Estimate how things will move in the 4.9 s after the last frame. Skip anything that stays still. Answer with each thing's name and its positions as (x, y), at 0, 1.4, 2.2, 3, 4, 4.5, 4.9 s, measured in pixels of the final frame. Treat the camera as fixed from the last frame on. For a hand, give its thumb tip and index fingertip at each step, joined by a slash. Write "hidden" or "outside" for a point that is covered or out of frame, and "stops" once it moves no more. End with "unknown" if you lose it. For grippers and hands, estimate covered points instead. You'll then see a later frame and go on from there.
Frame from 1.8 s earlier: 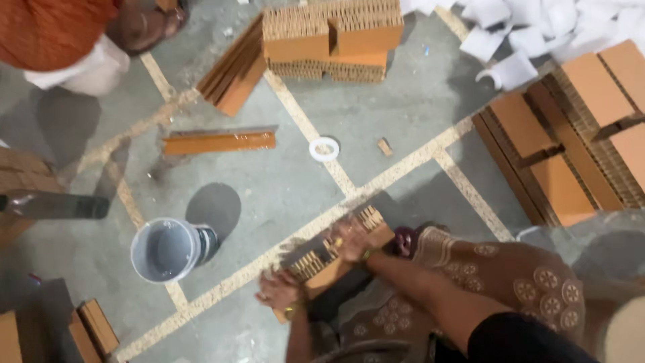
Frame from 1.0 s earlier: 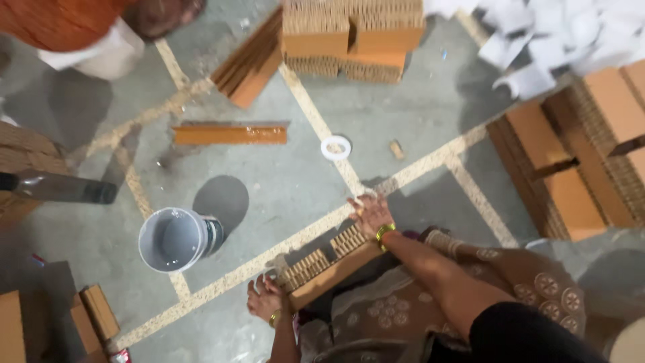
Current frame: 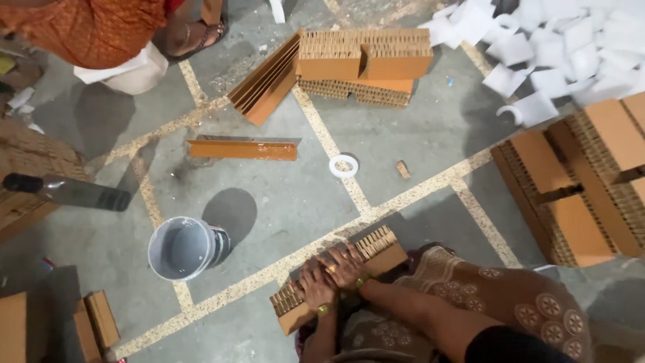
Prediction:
left hand: (326, 271)/(316, 263) (327, 270)/(318, 260) (283, 288)/(269, 282) (276, 288)/(264, 281) (295, 281)/(278, 271) (267, 292)/(260, 290) (284, 283)/(272, 273)
right hand: (324, 271)/(316, 254) (330, 269)/(320, 257) (354, 244)/(351, 230) (364, 234)/(364, 215) (347, 256)/(342, 238) (373, 227)/(375, 210) (361, 234)/(361, 213)

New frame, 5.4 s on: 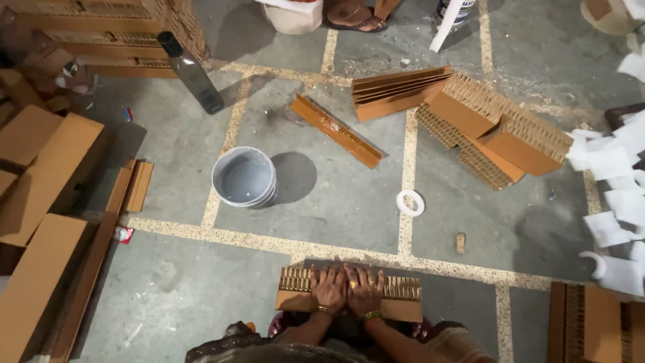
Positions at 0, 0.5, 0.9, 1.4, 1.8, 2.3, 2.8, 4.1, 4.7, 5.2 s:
left hand: (347, 283)/(341, 271) (297, 265)/(285, 250) (286, 266)/(279, 260) (326, 276)/(323, 265) (345, 280)/(340, 266) (308, 278)/(301, 269) (274, 269)/(266, 262) (346, 286)/(344, 269) (283, 267)/(279, 261) (299, 270)/(291, 260)
right hand: (347, 282)/(348, 264) (385, 279)/(392, 261) (400, 275)/(408, 259) (357, 281)/(357, 259) (347, 285)/(346, 267) (385, 276)/(393, 258) (416, 281)/(429, 266) (348, 285)/(348, 264) (413, 274)/(422, 262) (406, 276)/(415, 260)

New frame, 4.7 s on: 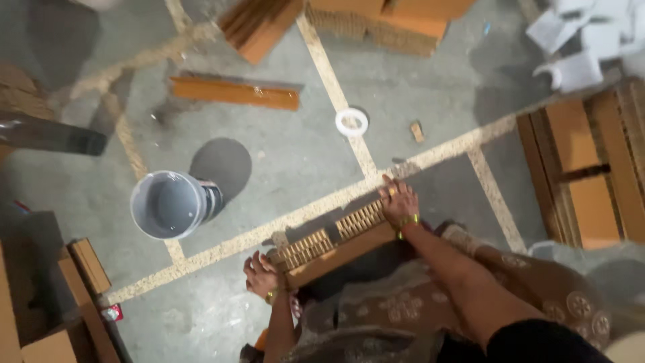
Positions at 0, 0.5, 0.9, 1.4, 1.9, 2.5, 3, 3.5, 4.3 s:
left hand: (263, 256)/(257, 252) (277, 252)/(266, 246) (334, 236)/(322, 227) (332, 237)/(324, 227) (266, 256)/(258, 253) (283, 251)/(272, 244) (332, 233)/(325, 223) (317, 234)/(306, 225) (278, 243)/(272, 237)
right hand: (382, 192)/(386, 175) (377, 198)/(379, 178) (330, 239)/(323, 221) (331, 236)/(324, 216) (383, 197)/(385, 178) (374, 202)/(373, 182) (330, 232)/(324, 212) (337, 224)/(329, 203) (370, 191)/(369, 172)

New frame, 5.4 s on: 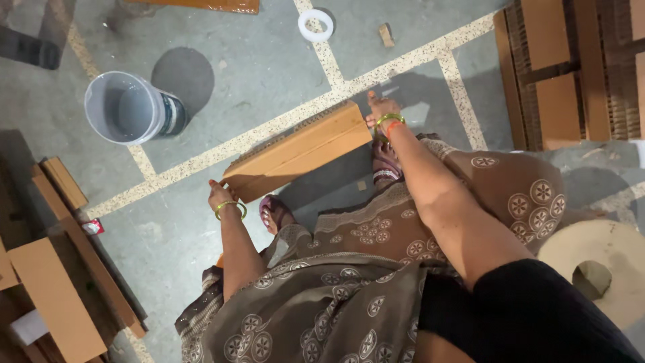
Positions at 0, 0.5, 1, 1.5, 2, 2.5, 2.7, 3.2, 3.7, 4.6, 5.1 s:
left hand: (208, 181)/(227, 179) (213, 170)/(219, 173) (229, 156)/(228, 154) (232, 161)/(234, 160) (306, 128)/(302, 127) (306, 132)/(303, 132) (278, 144)/(269, 142) (222, 162)/(233, 165) (260, 150)/(255, 143) (287, 144)/(280, 140) (222, 155)/(230, 149)
right hand: (368, 91)/(371, 101) (370, 87)/(375, 87) (351, 101)/(351, 87) (352, 101)/(354, 97) (306, 134)/(300, 117) (305, 135)/(301, 120) (326, 118)/(327, 104) (350, 106)/(353, 102) (329, 124)/(324, 108) (317, 132)/(312, 117) (355, 93)/(359, 93)

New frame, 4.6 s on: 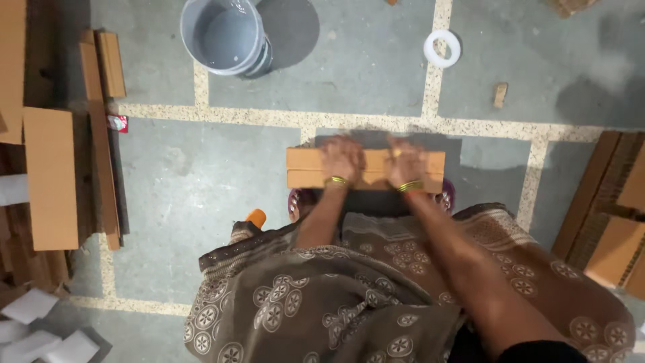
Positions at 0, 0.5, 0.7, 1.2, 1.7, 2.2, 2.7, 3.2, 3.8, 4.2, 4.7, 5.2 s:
left hand: (355, 150)/(350, 142) (283, 125)/(290, 120) (284, 122)/(290, 121) (308, 137)/(299, 125) (375, 161)/(373, 145) (340, 158)/(332, 143) (306, 143)/(305, 139) (303, 145)/(303, 141) (305, 144)/(302, 141) (309, 144)/(306, 140) (372, 190)/(382, 155) (374, 190)/(393, 152)
right hand: (388, 153)/(390, 136) (442, 135)/(441, 134) (440, 139)/(432, 131) (418, 145)/(426, 129) (377, 165)/(383, 151) (392, 159)/(398, 136) (420, 152)/(421, 144) (350, 174)/(348, 161) (421, 190)/(421, 177) (378, 192)/(386, 183) (411, 172)/(400, 147) (403, 172)/(393, 153)

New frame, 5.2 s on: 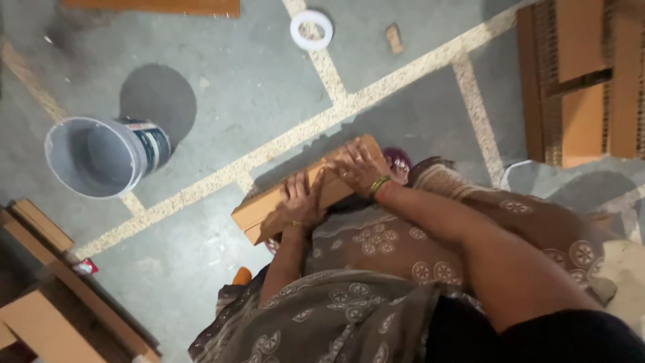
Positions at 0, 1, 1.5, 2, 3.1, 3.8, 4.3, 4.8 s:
brown honeycomb cardboard block with edge strips: (310, 190) (317, 178) (310, 188) (311, 181) (309, 189) (306, 187) stops
left hand: (327, 208)/(321, 170) (276, 223)/(252, 193) (318, 199)/(300, 165) (324, 183)/(306, 160) (263, 230)/(252, 199) (324, 185)/(308, 160) (323, 177)/(310, 158) (258, 224)/(246, 186)
right hand: (346, 174)/(327, 162) (367, 148)/(354, 128) (321, 180)/(312, 154) (321, 179)/(312, 159) (360, 168)/(340, 154) (319, 176)/(314, 156) (322, 172)/(315, 154) (357, 161)/(338, 146)

